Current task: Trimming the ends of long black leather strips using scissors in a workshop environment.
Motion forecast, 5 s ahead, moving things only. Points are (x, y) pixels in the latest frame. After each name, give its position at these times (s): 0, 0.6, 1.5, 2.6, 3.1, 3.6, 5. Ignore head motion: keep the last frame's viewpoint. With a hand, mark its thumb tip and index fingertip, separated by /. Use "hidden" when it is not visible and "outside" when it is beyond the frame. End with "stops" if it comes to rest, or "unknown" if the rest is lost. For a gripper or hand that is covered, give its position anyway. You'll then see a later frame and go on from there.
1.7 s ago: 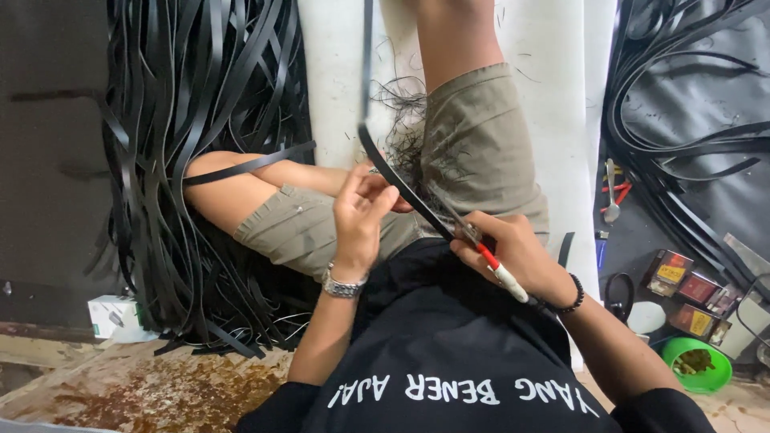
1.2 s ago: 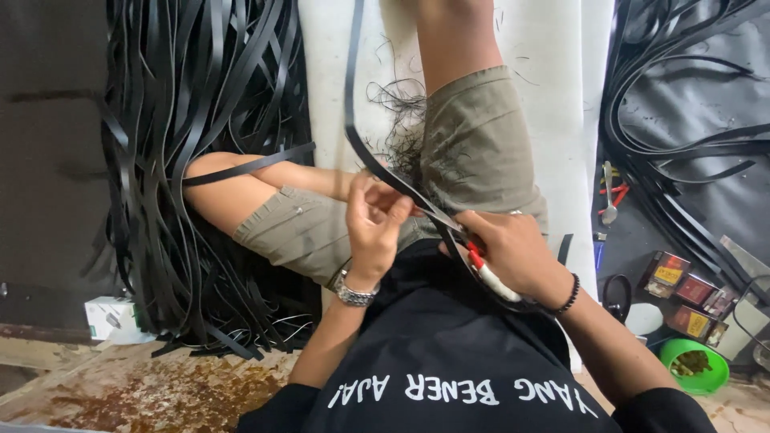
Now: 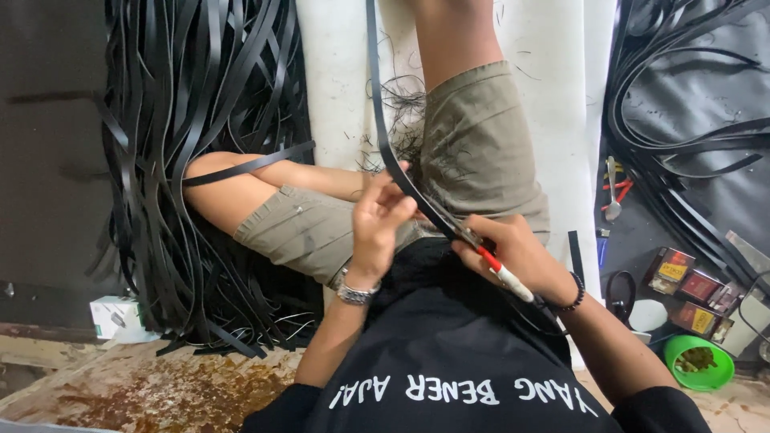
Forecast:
scissors with red and white handles: (482, 250) (472, 245) (484, 228) (467, 246) (479, 235) (500, 243) (466, 244)
long black leather strip: (410, 192) (405, 187) (412, 192) (404, 196) (410, 197) (415, 204) (428, 213)
left hand: (417, 202)/(402, 164) (412, 201)/(387, 167) (431, 216)/(409, 181) (411, 205)/(385, 169) (432, 216)/(410, 175) (393, 191)/(369, 148) (434, 218)/(413, 173)
right hand: (457, 249)/(472, 251) (459, 246)/(473, 238) (454, 223)/(471, 234) (463, 242)/(473, 239) (460, 233)/(476, 237) (471, 231)/(477, 230) (459, 239)/(475, 239)

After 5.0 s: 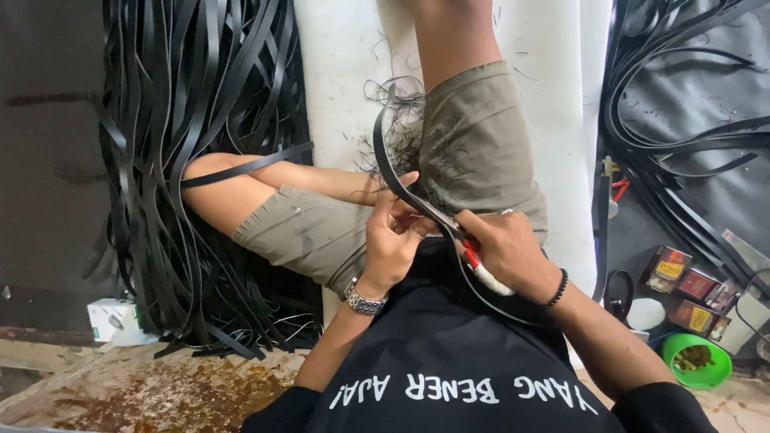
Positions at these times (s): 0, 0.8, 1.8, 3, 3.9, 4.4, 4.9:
scissors with red and white handles: (466, 244) (494, 245) (469, 244) (492, 245) (468, 237) (498, 250) (476, 245)
long black leather strip: (427, 213) (414, 208) (433, 217) (420, 213) (444, 227) stops
left hand: (434, 218)/(412, 173) (389, 192)/(367, 151) (429, 218)/(405, 170) (387, 192)/(340, 143) (426, 214)/(388, 165) (395, 197)/(344, 156) (411, 206)/(364, 164)
right hand: (458, 239)/(474, 239) (468, 237)/(475, 229) (471, 235)/(473, 236) (468, 239)/(480, 230) (464, 232)/(471, 228) (481, 251)/(500, 241) (470, 242)/(488, 243)

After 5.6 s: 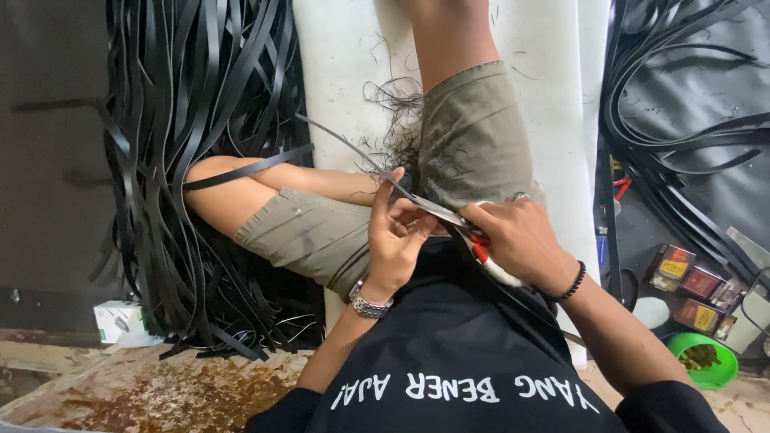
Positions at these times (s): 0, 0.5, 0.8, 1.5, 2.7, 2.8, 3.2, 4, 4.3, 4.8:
scissors with red and white handles: (472, 236) (479, 242) (501, 231) (471, 242) (478, 245) (470, 244) (469, 244) (477, 238) (481, 248) (469, 238)
long black leather strip: (455, 235) (445, 223) (452, 223) (453, 238) (452, 247) (453, 248) (455, 252) (463, 244) (449, 228) (460, 249)
left hand: (430, 218)/(392, 170) (422, 210)/(391, 164) (395, 191)/(365, 153) (415, 205)/(392, 177) (390, 187)/(370, 166) (404, 195)/(385, 172) (416, 207)/(400, 181) (440, 219)/(430, 187) (421, 206)/(413, 179) (424, 208)/(413, 194)
right hand: (472, 232)/(477, 227) (454, 239)/(463, 238) (471, 227)/(475, 225) (470, 238)/(476, 235) (466, 246)/(484, 236) (457, 244)/(477, 238) (463, 241)/(479, 237) (466, 232)/(481, 232) (458, 242)/(468, 246) (465, 236)/(468, 228)

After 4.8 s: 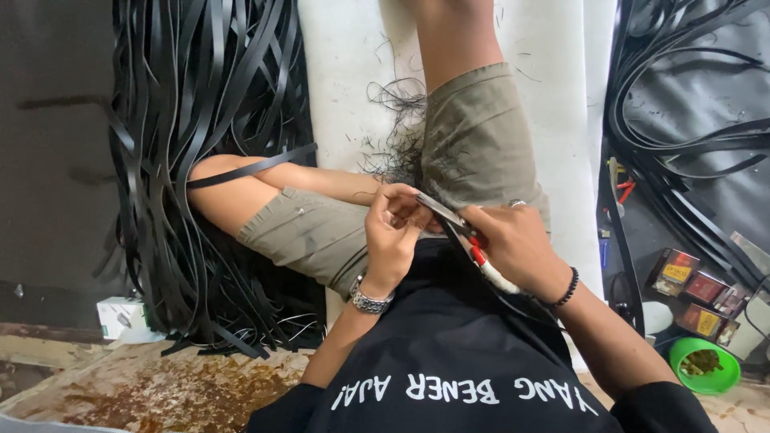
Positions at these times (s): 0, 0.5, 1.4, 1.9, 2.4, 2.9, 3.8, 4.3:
scissors with red and white handles: (470, 238) (477, 241) (463, 146) (463, 146) (463, 146) (463, 146) (463, 146) (485, 161)
long black leather strip: (461, 249) (463, 245) (312, 187) (377, 195) (224, 104) (226, 110) (360, 66) (357, 67)
left hand: (425, 208)/(414, 194) (427, 209)/(418, 196) (114, 160)/(93, 147) (353, 193)/(366, 186) (122, 239)/(113, 227) (183, 202)/(179, 194) (396, 195)/(392, 188) (388, 200)/(374, 168)
right hand: (465, 236)/(469, 229) (469, 233)/(482, 234) (516, 237)/(508, 235) (386, 191)/(392, 171) outside unknown

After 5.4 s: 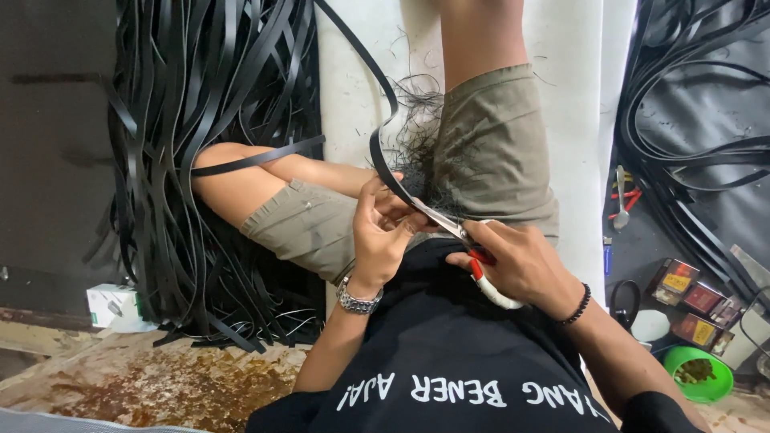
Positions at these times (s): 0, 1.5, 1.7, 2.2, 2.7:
long black leather strip: (383, 82) (355, 98) (349, 102) (353, 104) (359, 107)

